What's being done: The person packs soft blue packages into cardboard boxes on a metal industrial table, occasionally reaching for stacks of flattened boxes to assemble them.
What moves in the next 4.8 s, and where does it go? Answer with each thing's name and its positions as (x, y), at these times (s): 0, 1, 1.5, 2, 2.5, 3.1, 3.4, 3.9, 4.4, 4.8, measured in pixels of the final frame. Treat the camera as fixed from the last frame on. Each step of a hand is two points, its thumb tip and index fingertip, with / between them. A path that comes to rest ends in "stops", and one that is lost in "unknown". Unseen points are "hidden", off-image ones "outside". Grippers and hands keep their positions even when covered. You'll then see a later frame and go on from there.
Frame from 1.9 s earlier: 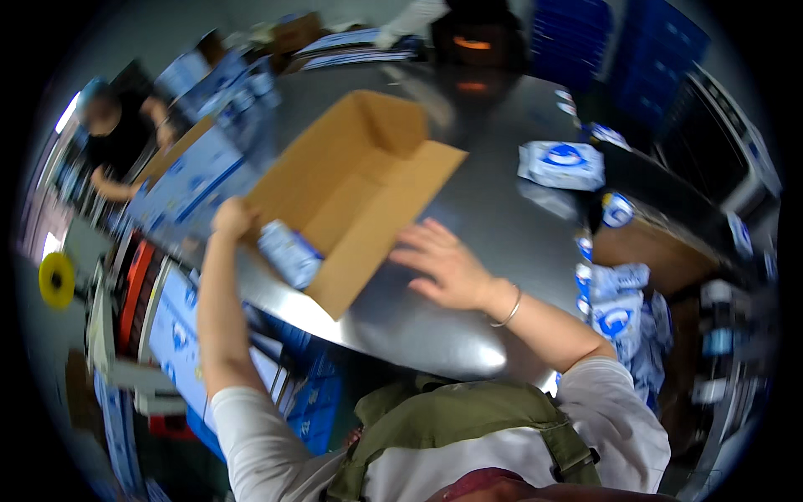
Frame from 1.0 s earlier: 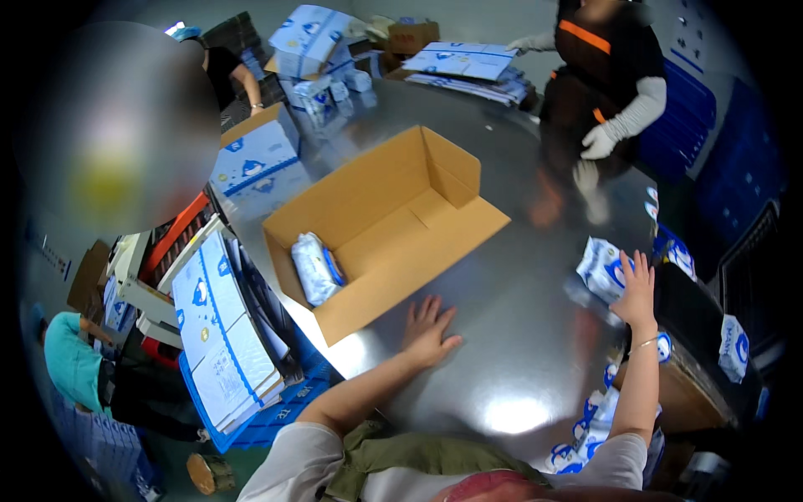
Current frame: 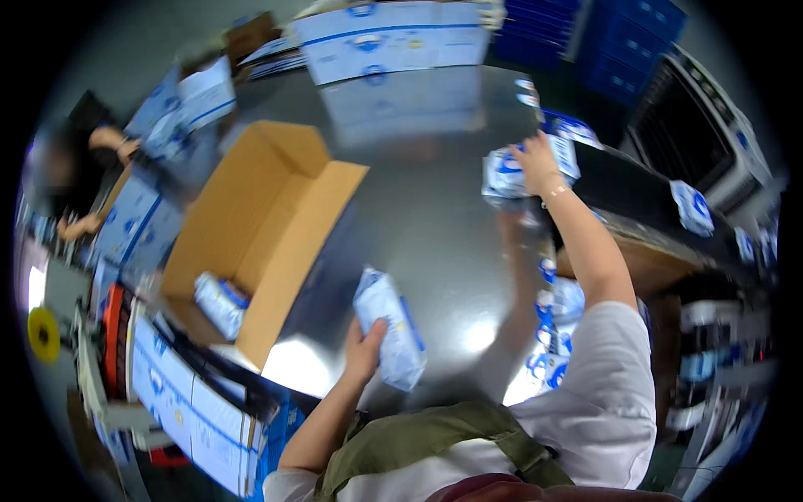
blue printed cardboard box: (261, 241) (261, 241) (261, 241) (261, 241) (261, 241) (261, 241) (256, 240) (266, 273) (133, 206) (133, 206)
blue printed cardboard box: (191, 404) (191, 404) (191, 404) (191, 404) (191, 404) (191, 404) (191, 404) (191, 404) (200, 386) (174, 332)
soft blue wipes package: (389, 329) (360, 333) (340, 337) (363, 334) (369, 334) (194, 256) (209, 290) (209, 290) hidden hidden
soft blue wipes package: (527, 167) (409, 321) (409, 321) (409, 321) (404, 334) (169, 269) (157, 335) (157, 335) hidden hidden
soft blue wipes package: (691, 207) (570, 166) (449, 296) (449, 296) (449, 303) (258, 148) (277, 208) (277, 208) hidden hidden
soft blue wipes package: (744, 245) (744, 245) (744, 245) (609, 166) (483, 282) (279, 101) (294, 181) (294, 181) hidden hidden
left hand: (382, 319)/(378, 309) (351, 326)/(345, 317) (335, 327)/(334, 324) (355, 327)/(357, 328) (372, 335)/(376, 328) (211, 247)/(196, 248) (291, 314)/(267, 284) (188, 361)/(165, 348) (199, 428)/(196, 442) (196, 463)/(179, 455)
right hand: (531, 177)/(515, 150) (582, 180)/(581, 138) (501, 291)/(500, 268) (626, 189)/(620, 147) (494, 263)/(486, 260) (298, 94)/(311, 85) (328, 206)/(329, 189) (336, 330)/(364, 277) (312, 332)/(297, 314) (323, 264)/(310, 241)

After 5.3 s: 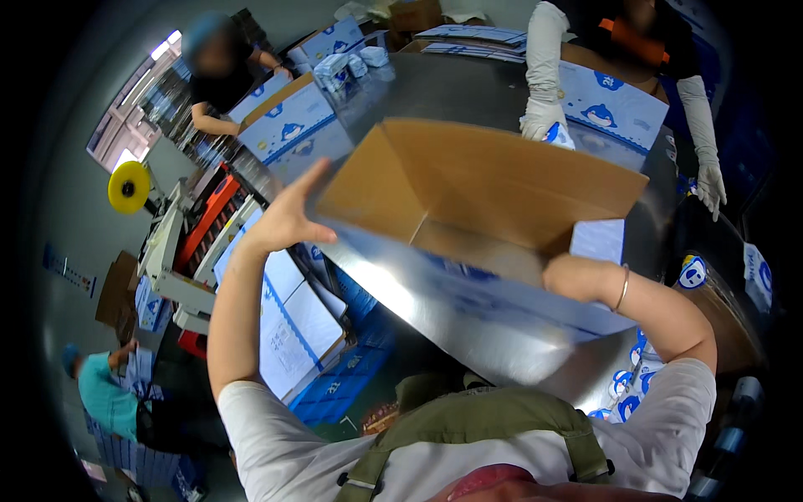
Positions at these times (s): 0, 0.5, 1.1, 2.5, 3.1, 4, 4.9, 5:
blue printed cardboard box: (483, 232) (491, 221) (527, 188) (412, 202) (409, 207) (478, 224) (444, 188) (435, 186)
soft blue wipes package: hidden hidden hidden hidden hidden (713, 216) (380, 234) (380, 234)
left hand: (332, 250)/(315, 167) (397, 203)/(371, 160) (451, 260)/(453, 245) (327, 211)/(320, 209) (325, 214)/(321, 212) (389, 201)/(380, 203) (349, 185)/(347, 175) (343, 183)/(341, 172)
right hand: (536, 296)/(552, 291) (559, 183)/(556, 143) (540, 293)/(541, 279) (542, 323)/(542, 303) (718, 325)/(726, 304) (725, 239)/(728, 216) (525, 270)/(538, 241) (541, 269)/(556, 241)

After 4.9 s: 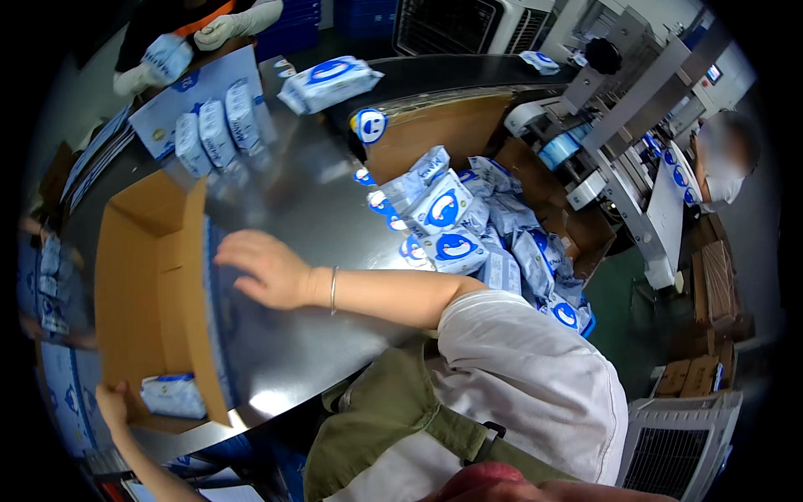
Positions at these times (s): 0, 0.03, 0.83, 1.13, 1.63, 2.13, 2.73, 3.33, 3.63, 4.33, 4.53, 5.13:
blue printed cardboard box: (163, 301) (158, 307) (148, 320) stops
soft blue wipes package: (329, 83) (329, 83) (329, 83) (329, 83) (329, 83) (329, 83) (312, 288) (278, 348) (286, 345) (288, 348) (293, 347) (273, 329)
soft blue wipes package: (540, 61) (540, 61) (540, 61) (540, 61) (540, 61) (277, 96) (331, 248) (258, 300) (259, 302) (259, 303) (263, 303) (268, 283)
soft blue wipes package: hidden hidden (535, 46) (535, 46) (535, 46) (535, 46) (535, 46) (535, 46) (294, 119) (293, 137) (293, 160) (286, 205)
soft blue wipes package: hidden hidden hidden hidden (487, 50) (487, 50) (487, 50) (487, 50) (487, 50) (281, 90) (261, 125) (284, 169)
left hand: (120, 387)/(112, 382) (117, 391)/(108, 384) (290, 295)/(259, 286) (290, 294)/(260, 286) (298, 294)/(270, 284) (298, 294)/(270, 284) (281, 290)/(262, 283) (278, 356)/(258, 310) (270, 374)/(256, 327) (272, 369)/(255, 319) (275, 368)/(256, 315) (267, 367)/(231, 370)
right hand: (242, 296)/(224, 267) (253, 278)/(237, 246) (295, 289)/(281, 263) unknown

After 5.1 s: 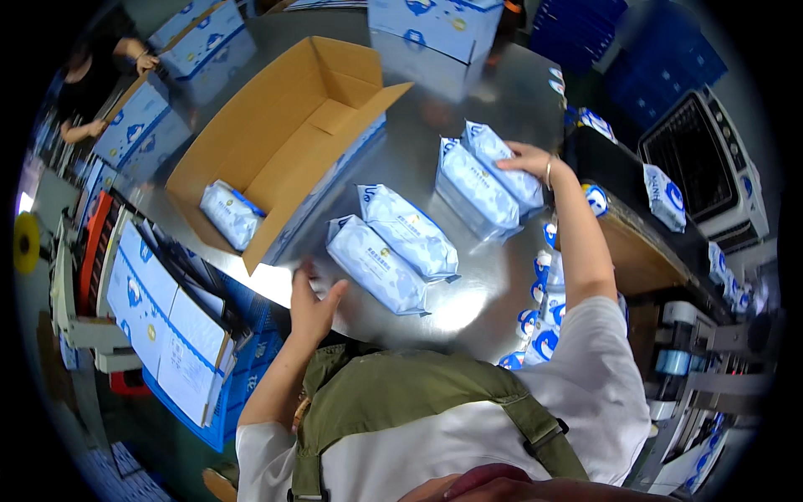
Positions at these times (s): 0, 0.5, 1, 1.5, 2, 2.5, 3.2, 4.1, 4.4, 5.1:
blue printed cardboard box: (286, 151) (286, 151) (298, 128) (307, 199) (148, 119) stops
blue printed cardboard box: (166, 320) (166, 320) (166, 320) (166, 320) (171, 323) (176, 217) (337, 196) (316, 153) (289, 182) (304, 177)
soft blue wipes package: (376, 266) (331, 229) (192, 221) (192, 221) hidden hidden hidden hidden hidden hidden
soft blue wipes package: (409, 232) (423, 181) (262, 142) (262, 142) hidden hidden hidden hidden hidden hidden
soft blue wipes package: (476, 188) (499, 139) (291, 121) (291, 121) hidden hidden hidden hidden hidden hidden
soft blue wipes package: (504, 167) (551, 104) (333, 89) (333, 89) hidden hidden hidden hidden hidden hidden
left hand: (342, 286)/(311, 257) (350, 253)/(316, 214) (322, 194)/(269, 173) (194, 230)/(188, 206) (177, 370)/(173, 387) (240, 349)/(224, 356) (224, 274)/(226, 214) (293, 212)/(290, 193) (297, 196)/(290, 183) (215, 201)/(209, 196)
right hand: (495, 164)/(487, 150) (571, 164)/(549, 126) (361, 112)/(367, 99) (357, 326)/(400, 238) (235, 255)/(222, 223) (295, 132)/(279, 137) (392, 204)/(396, 196) (391, 253)/(385, 238) (358, 198)/(337, 182) (357, 223)/(332, 189)

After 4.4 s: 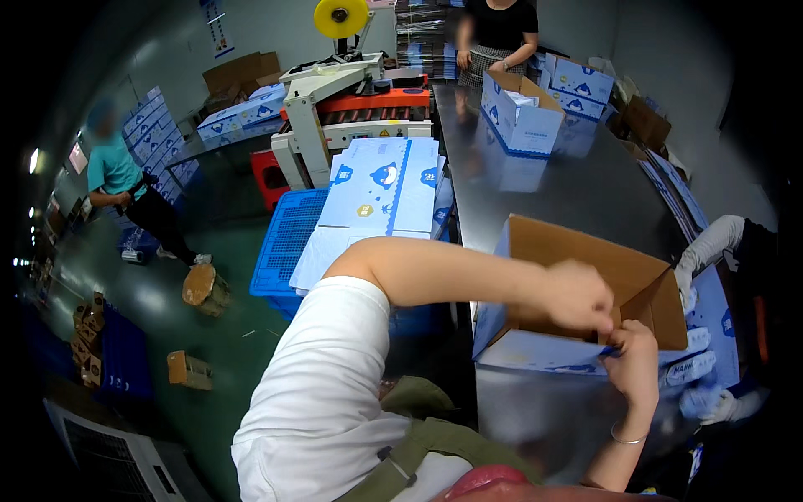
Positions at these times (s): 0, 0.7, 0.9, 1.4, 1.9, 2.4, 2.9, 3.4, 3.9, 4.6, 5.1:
blue printed cardboard box: (577, 301) (566, 299) (579, 284) (550, 274) (558, 285) (582, 298) (569, 281) (577, 268) stops
soft blue wipes package: hidden hidden hidden (673, 439) (651, 415) (653, 299) (511, 245) stops
soft blue wipes package: hidden hidden hidden (683, 434) (683, 434) (683, 434) (683, 434) (683, 434) (683, 434) (621, 421) (555, 437)
soft blue wipes package: hidden hidden hidden hidden hidden hidden hidden hidden (693, 407) (642, 405) (570, 404)
left hand: (601, 329)/(597, 314) (520, 238)/(518, 228) (536, 231)/(523, 221) (497, 211)/(491, 201) (506, 223)/(497, 217) (558, 228)/(545, 227) (512, 204)/(508, 192) (526, 388)/(546, 365) (530, 388)/(542, 363) (548, 416)/(590, 385) (507, 379)/(551, 384)
right hand: (607, 365)/(614, 347) (561, 365)/(579, 332) (563, 339)/(586, 323) (547, 392)/(566, 374) (637, 429)/(660, 418) (657, 334)/(656, 313) (569, 394)/(594, 380) (656, 466)/(686, 446) (672, 423)/(689, 401) (603, 423)/(620, 393) (558, 429)/(583, 415)

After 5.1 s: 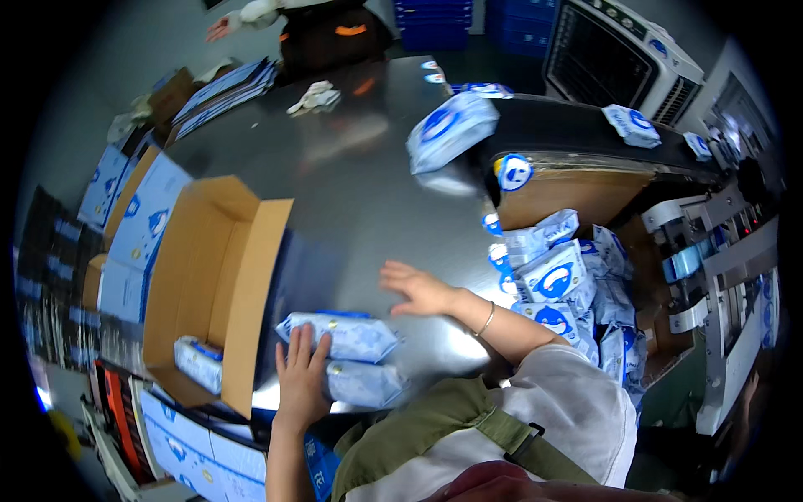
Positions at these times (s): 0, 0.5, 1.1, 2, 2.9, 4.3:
blue printed cardboard box: (216, 291) (216, 291) (216, 291) (216, 291) (209, 312) (124, 313)
blue printed cardboard box: (201, 454) (201, 454) (201, 454) (201, 454) (201, 454) (150, 475)
soft blue wipes package: (361, 383) (363, 376) (357, 373) (333, 366) (200, 348) hidden
soft blue wipes package: (339, 336) (344, 330) (337, 328) (348, 324) (204, 319) hidden
soft blue wipes package: (452, 132) (452, 132) (389, 169) (352, 289) (221, 274) hidden
soft blue wipes package: (631, 124) (576, 113) (387, 149) (388, 237) (229, 244) hidden
left hand: (323, 385)/(326, 339) (327, 386)/(324, 338) (326, 387)/(328, 335) (361, 360)/(350, 346) (259, 374)/(233, 351) outside
right hand: (396, 303)/(382, 271) (604, 121)/(596, 88) (413, 151)/(388, 131) (411, 234)/(390, 206) (274, 256)/(268, 242) (292, 327)/(284, 319)

